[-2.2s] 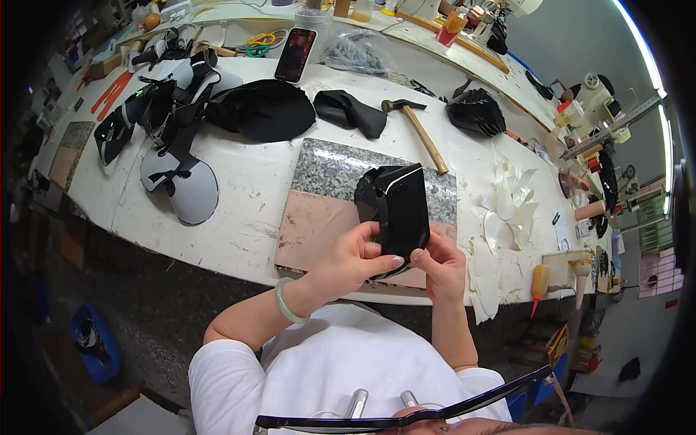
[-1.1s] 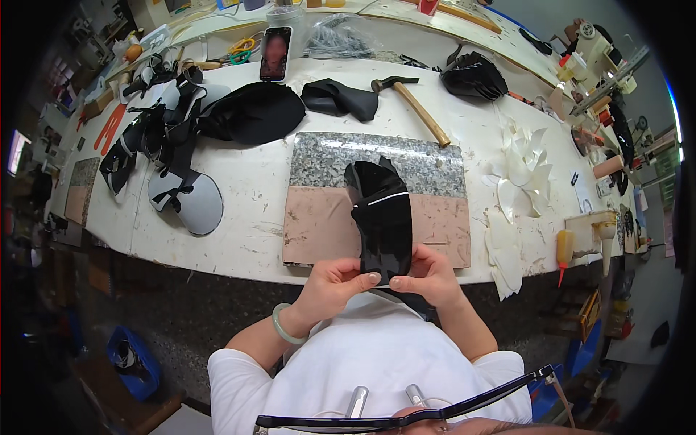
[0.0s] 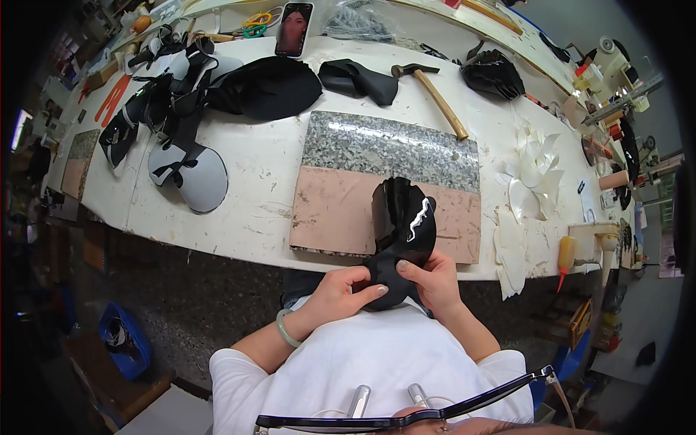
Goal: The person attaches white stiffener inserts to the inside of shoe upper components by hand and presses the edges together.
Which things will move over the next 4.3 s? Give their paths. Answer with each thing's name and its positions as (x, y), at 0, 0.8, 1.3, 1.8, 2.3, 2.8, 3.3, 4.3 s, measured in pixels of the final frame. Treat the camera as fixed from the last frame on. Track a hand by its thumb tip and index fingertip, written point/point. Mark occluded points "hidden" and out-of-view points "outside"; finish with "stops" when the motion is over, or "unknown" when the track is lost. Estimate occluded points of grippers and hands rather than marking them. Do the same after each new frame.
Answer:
glossy black shoe upper: (400, 239) (412, 246) (411, 229) (421, 202) (395, 153) (403, 153) (390, 132) (401, 135)
left hand: (385, 289)/(378, 289) (393, 289)/(401, 279) (393, 257)/(396, 244) (412, 243)/(414, 225) (377, 130)/(383, 141) (363, 109)/(376, 121) (356, 92)/(365, 103) (385, 108)/(386, 111)
right hand: (403, 268)/(399, 256) (413, 270)/(411, 261) (427, 249)/(423, 240) (444, 231)/(440, 202) (426, 192)/(432, 184) (424, 177)/(433, 169) (418, 146)/(419, 150) (407, 121)/(412, 127)

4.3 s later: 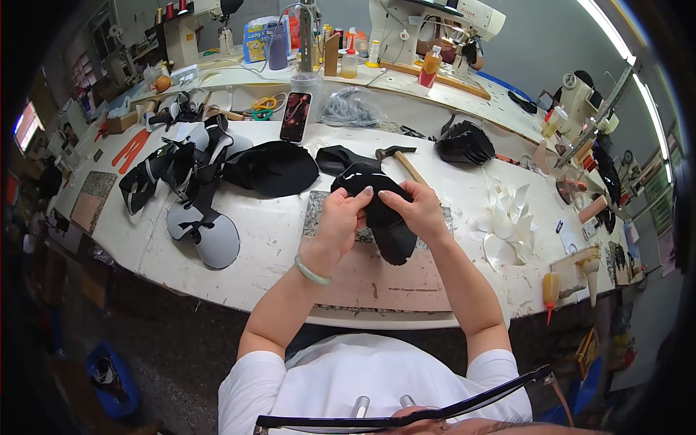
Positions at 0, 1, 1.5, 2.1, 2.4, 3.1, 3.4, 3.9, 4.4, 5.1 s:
glossy black shoe upper: (381, 207) (356, 189) (368, 211) (361, 202) (364, 227) (385, 241) (379, 252) (388, 254) (373, 266) (355, 266)
left hand: (367, 186)/(368, 188) (353, 182)/(346, 188) (355, 189)/(346, 184) (358, 199)/(360, 187) (366, 241)/(370, 227) (373, 282)/(377, 275) (375, 290)/(377, 285) (370, 298)/(374, 288) (356, 302)/(363, 292) (328, 273)/(324, 250)
right hand: (385, 195)/(390, 200) (377, 208)/(389, 215) (375, 205)/(384, 214) (373, 224)/(387, 198) (382, 237)/(382, 234) (395, 280)/(397, 280) (394, 292)/(392, 287) (401, 288)/(400, 278) (380, 310)/(381, 299) (362, 250)/(361, 235)

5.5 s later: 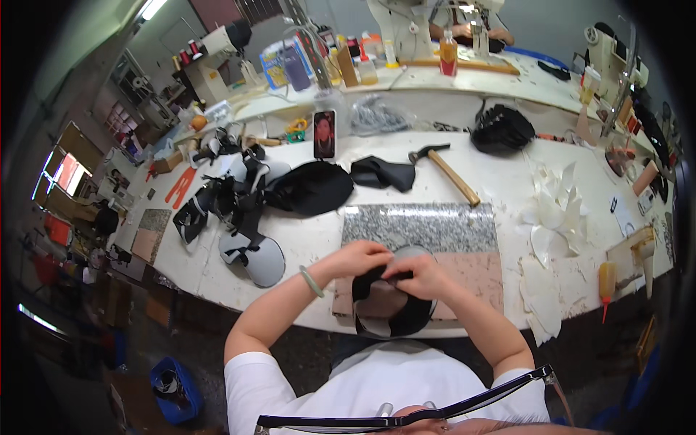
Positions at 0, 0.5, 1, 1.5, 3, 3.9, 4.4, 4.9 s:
glossy black shoe upper: (394, 299) (406, 279) (407, 285) (406, 321) (416, 313) (416, 315) (414, 315) (420, 304)
left hand: (388, 260)/(387, 258) (389, 236)/(388, 228) (369, 289)/(377, 282) (386, 328)/(396, 325) (398, 334)/(406, 327) (401, 327)/(407, 329) (400, 326)/(410, 331) (394, 326)/(378, 318)
right hand: (398, 282)/(387, 276) (388, 267)/(397, 264) (387, 274)/(383, 267) (393, 310)/(393, 301) (402, 318)/(399, 312) (398, 311)/(401, 299) (399, 297)/(404, 289) (401, 290)/(406, 274)

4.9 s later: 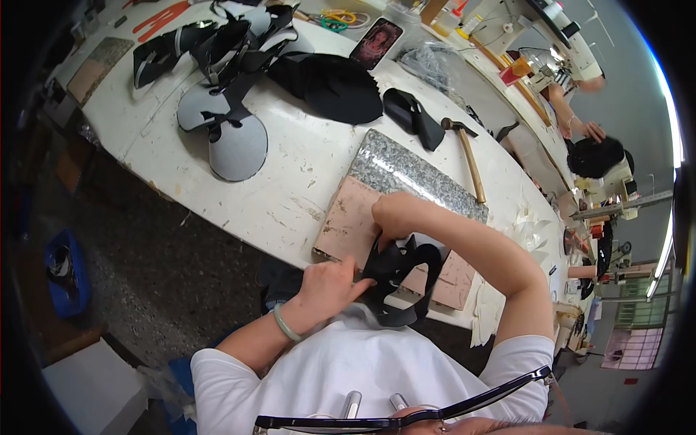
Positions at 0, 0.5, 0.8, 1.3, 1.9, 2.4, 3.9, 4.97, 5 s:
glossy black shoe upper: (402, 272) (410, 259) (409, 262) (403, 255) (408, 266) (405, 263) (405, 263) (406, 269) (406, 269)
left hand: (368, 285)/(353, 270) (375, 256)/(389, 237) (384, 258)/(392, 239) (379, 260)/(395, 241) (387, 271)/(402, 232) (379, 265)/(392, 241) (391, 236)/(391, 227) (410, 264)/(430, 239) (409, 264)/(429, 237)
right hand: (384, 247)/(395, 233) (423, 285)/(418, 258) (418, 252)/(416, 247) (415, 258)/(410, 252) (413, 278)/(407, 267) (413, 273)/(416, 257) (428, 257)/(436, 259) (417, 289)/(419, 268) (419, 292)/(420, 270)

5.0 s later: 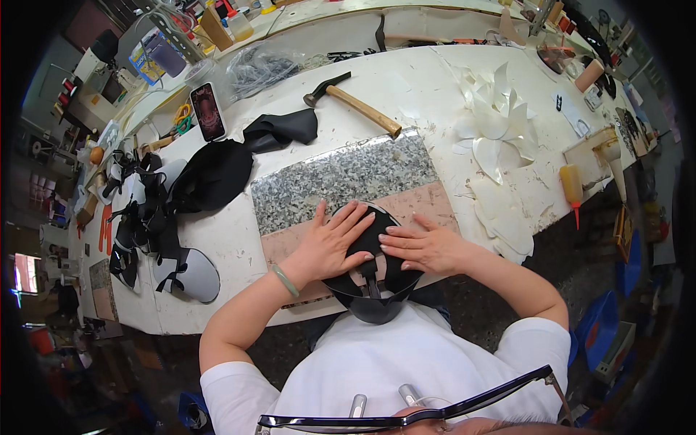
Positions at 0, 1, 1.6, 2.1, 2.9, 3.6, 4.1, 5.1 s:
glossy black shoe upper: (372, 261) (372, 260) (339, 211) (341, 186) (362, 177) (352, 180) (360, 132) (388, 44)
left hand: (369, 255)/(370, 216) (376, 281)/(379, 220) (334, 230)/(321, 208) (342, 236)/(334, 225) (344, 250)/(342, 244) (338, 239)/(325, 226) (325, 231)/(308, 206) (144, 209)/(141, 211)
right hand: (406, 267)/(388, 249) (421, 292)/(405, 280) (356, 197)/(344, 185) (360, 206)/(345, 202) (394, 221)/(372, 208) (365, 185)/(355, 178) (356, 122)/(351, 105) (305, 247)/(289, 239)

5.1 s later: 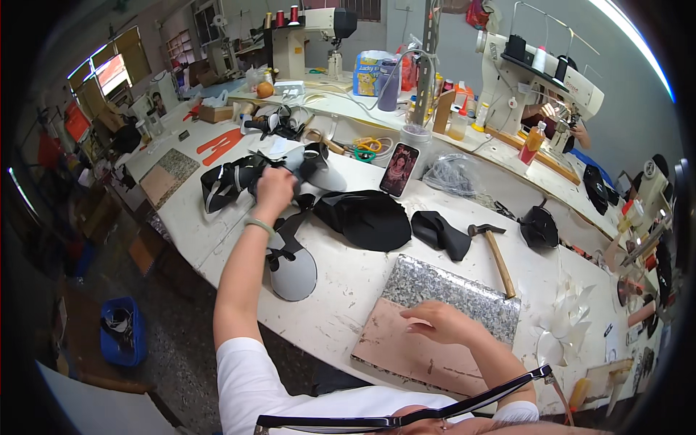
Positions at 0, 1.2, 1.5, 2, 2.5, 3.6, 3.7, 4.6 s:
black shoe upper with grey lining: (272, 179) (276, 120) (486, 334) (466, 336) (432, 315) (421, 325) (421, 324) (438, 327)
left hand: (295, 181)/(289, 178) (330, 154)/(319, 149) (443, 348)/(452, 341) (422, 341)/(422, 326) (432, 345)/(433, 323) (420, 357)/(420, 315) (421, 355)/(418, 315) (424, 364)/(436, 351)
right hand: (413, 329)/(406, 316) (381, 289)/(410, 252) (451, 357)/(470, 339) (440, 352)/(449, 341) (434, 354)/(445, 336) (430, 356)/(420, 354) (429, 355)/(421, 352) (434, 367)/(436, 362)

